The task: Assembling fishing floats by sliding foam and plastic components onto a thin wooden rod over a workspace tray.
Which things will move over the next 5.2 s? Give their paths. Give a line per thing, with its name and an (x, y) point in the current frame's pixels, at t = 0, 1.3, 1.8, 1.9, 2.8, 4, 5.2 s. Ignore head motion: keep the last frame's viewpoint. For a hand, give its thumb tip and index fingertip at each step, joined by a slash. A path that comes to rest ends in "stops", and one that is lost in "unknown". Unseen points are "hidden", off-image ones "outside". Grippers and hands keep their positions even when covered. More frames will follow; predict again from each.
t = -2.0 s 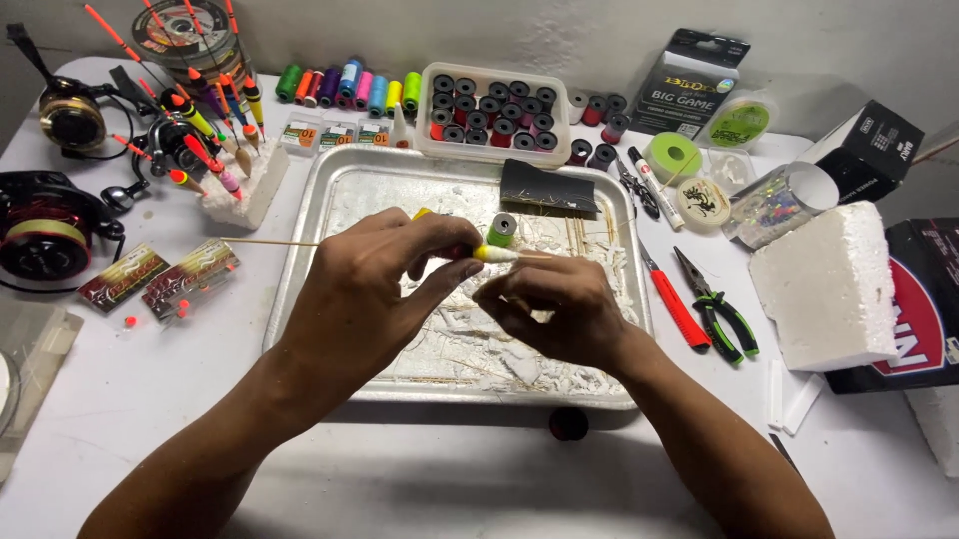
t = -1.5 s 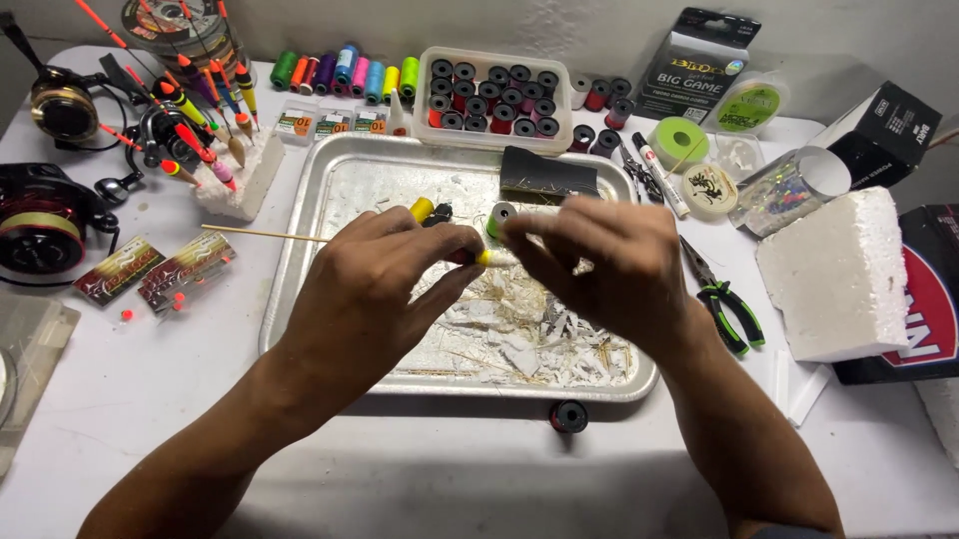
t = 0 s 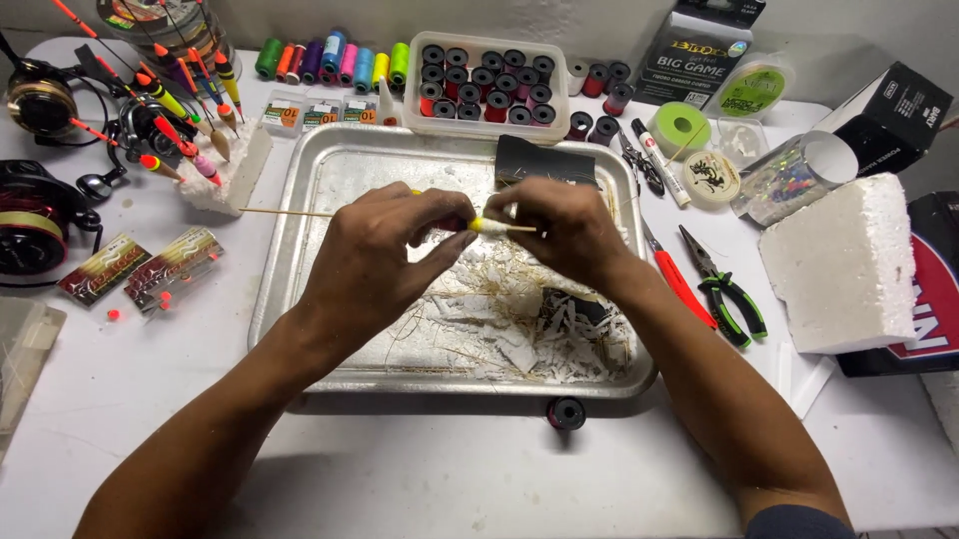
yellow thread spool: (415, 193) hidden hidden hidden hidden hidden (421, 233)
right hand: (490, 228)/(494, 210) (508, 218)/(499, 214) (484, 264)/(482, 262) (490, 272)/(484, 272) (488, 226)/(479, 210) (479, 283)/(479, 268) (492, 158)/(485, 153)

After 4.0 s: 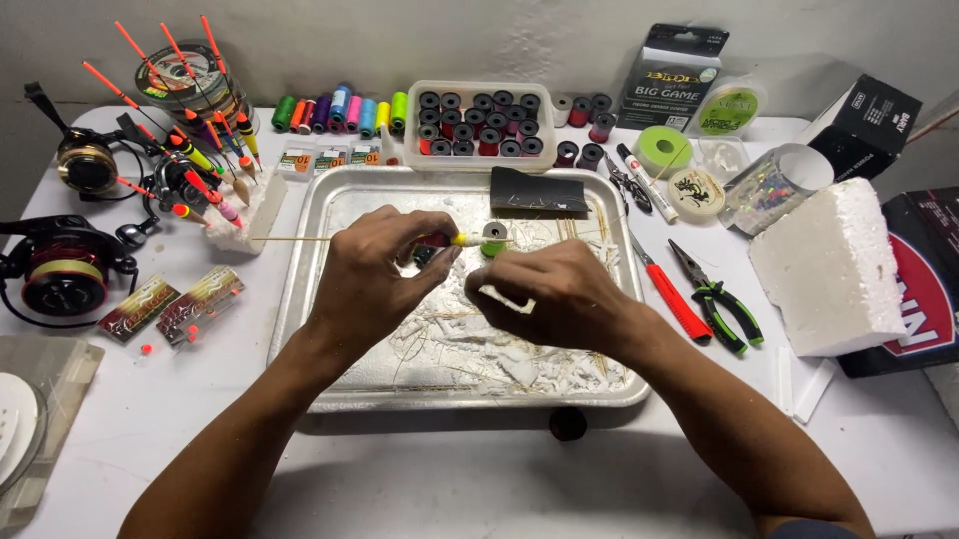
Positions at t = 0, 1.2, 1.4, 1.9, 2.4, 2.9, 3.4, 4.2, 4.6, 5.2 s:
yellow thread spool: hidden (414, 257) (413, 254) (422, 260) (411, 251) (414, 259) (409, 256) (414, 255) (431, 270) (440, 271)
left hand: (457, 249)/(457, 231) (456, 251)/(458, 231) (452, 247)/(454, 227) (461, 249)/(462, 230) (450, 237)/(449, 220) (457, 248)/(456, 226) (450, 241)/(448, 216) (449, 239)/(451, 211) (459, 247)/(457, 224) (447, 239)/(451, 216)
right hand: (471, 301)/(471, 286) (477, 188)/(471, 184) (475, 231)/(475, 222) (485, 217)/(481, 213) (468, 252)/(476, 253) (485, 202)/(481, 199) (464, 282)/(464, 284) (472, 276)/(468, 275) (484, 213)/(477, 216) (471, 295)/(467, 292)

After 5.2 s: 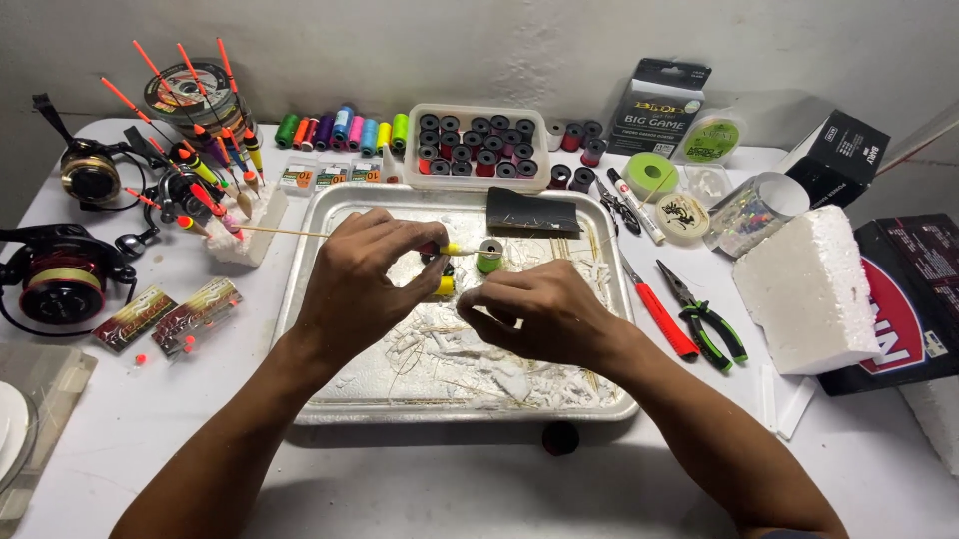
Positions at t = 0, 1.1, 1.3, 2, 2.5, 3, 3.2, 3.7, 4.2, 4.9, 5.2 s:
yellow thread spool: (439, 286) (454, 295) (452, 295) (452, 299) (448, 299) (443, 317) (443, 316) (446, 305) stops
right hand: (469, 310)/(464, 307) (483, 242)/(476, 240) (479, 205)/(470, 201) (486, 229)/(479, 225) (465, 301)/(465, 304) (492, 210)/(485, 208) (475, 182)/(469, 177) (464, 329)/(457, 327) (489, 178)/(480, 173) (482, 290)/(471, 288) (476, 196)/(471, 194)

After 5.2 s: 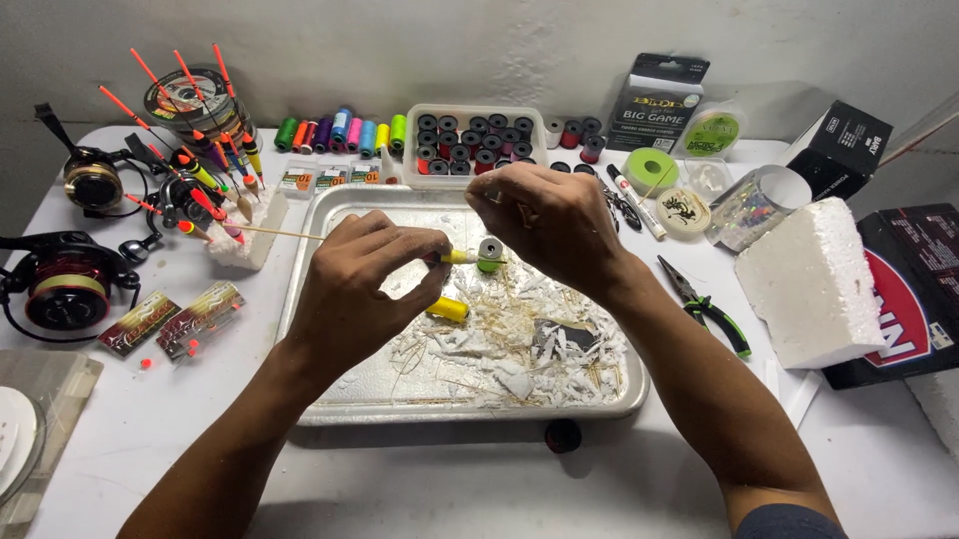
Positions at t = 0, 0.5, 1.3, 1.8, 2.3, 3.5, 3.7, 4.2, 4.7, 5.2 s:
yellow thread spool: (447, 310) (443, 309) (448, 309) (431, 330) (421, 333) (422, 337) (427, 331) (421, 335) (428, 327) (434, 294)
right hand: (473, 196)/(467, 195) (463, 309)/(456, 307) (466, 290)/(462, 291) (483, 205)/(478, 215) (467, 305)/(461, 308) (492, 305)/(474, 302) (502, 219)/(489, 217) (470, 291)/(462, 288) (492, 239)/(479, 236) (474, 269)/(464, 262)

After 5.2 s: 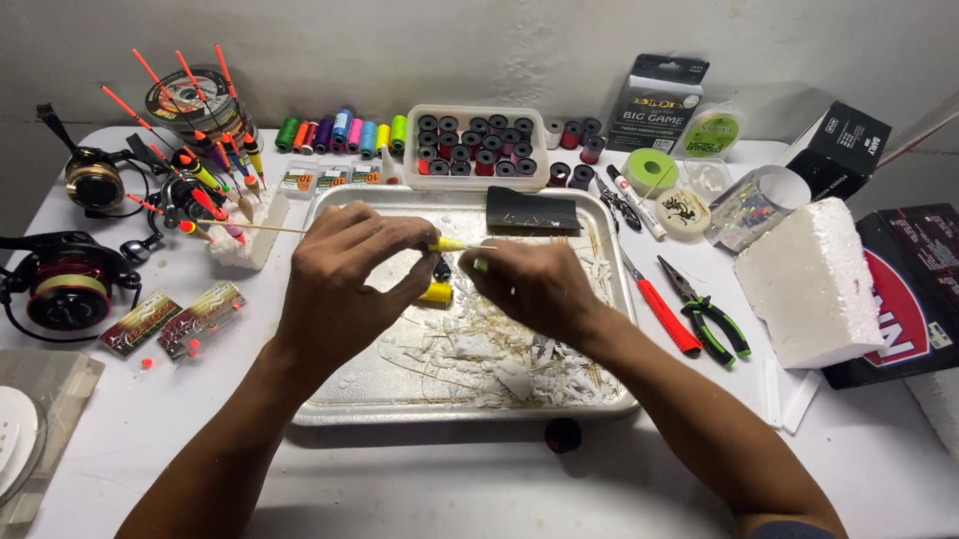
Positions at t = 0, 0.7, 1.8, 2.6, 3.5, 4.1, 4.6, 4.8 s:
fishing float on thin wooden rod: (437, 244) (448, 259) (448, 256) (447, 254) (442, 253) (451, 265) (439, 248) (446, 255)
yellow thread spool: (433, 293) (436, 304) (441, 299) (445, 305) (436, 311) (446, 306) (436, 316) (438, 315)
left hand: (433, 252)/(442, 241) (442, 264)/(453, 253) (442, 262)/(450, 251) (440, 261)/(450, 250) (438, 260)/(446, 250) (445, 270)/(456, 262) (435, 255)/(442, 245) (443, 262)/(451, 253)
right hand: (473, 268)/(463, 261) (487, 192)/(479, 187) (496, 200)/(491, 191) (492, 259)/(475, 256) (472, 314)/(465, 316) (485, 203)/(476, 204) (469, 310)/(460, 311) (473, 318)/(459, 321)

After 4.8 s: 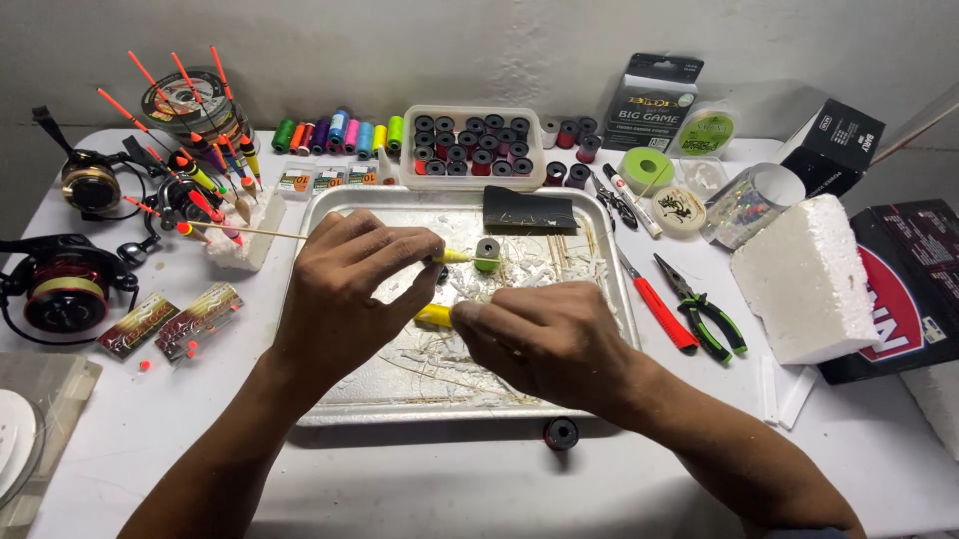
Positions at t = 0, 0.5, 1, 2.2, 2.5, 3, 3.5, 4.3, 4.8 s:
fishing float on thin wooden rod: (442, 255) (442, 261) (439, 249) (446, 260) (442, 269) (428, 279) (434, 288) (450, 302) (436, 287)
yellow thread spool: (435, 314) (453, 296) (450, 295) (456, 299) (451, 303) (452, 315) stops
left hand: (440, 262)/(447, 253) (437, 267)/(450, 255) (436, 255)/(443, 245) (444, 269)/(453, 249) (442, 278)/(451, 258) (424, 283)/(432, 266) (440, 293)/(441, 275) (457, 311)/(464, 296) (436, 293)/(450, 281)
right hand: (469, 317)/(455, 320) (482, 196)/(477, 191) (466, 318)/(462, 321) (483, 295)/(479, 292) (483, 305)/(477, 302) (477, 327)/(473, 331) (480, 338)/(471, 339) (479, 228)/(475, 228) (468, 358)/(468, 358)

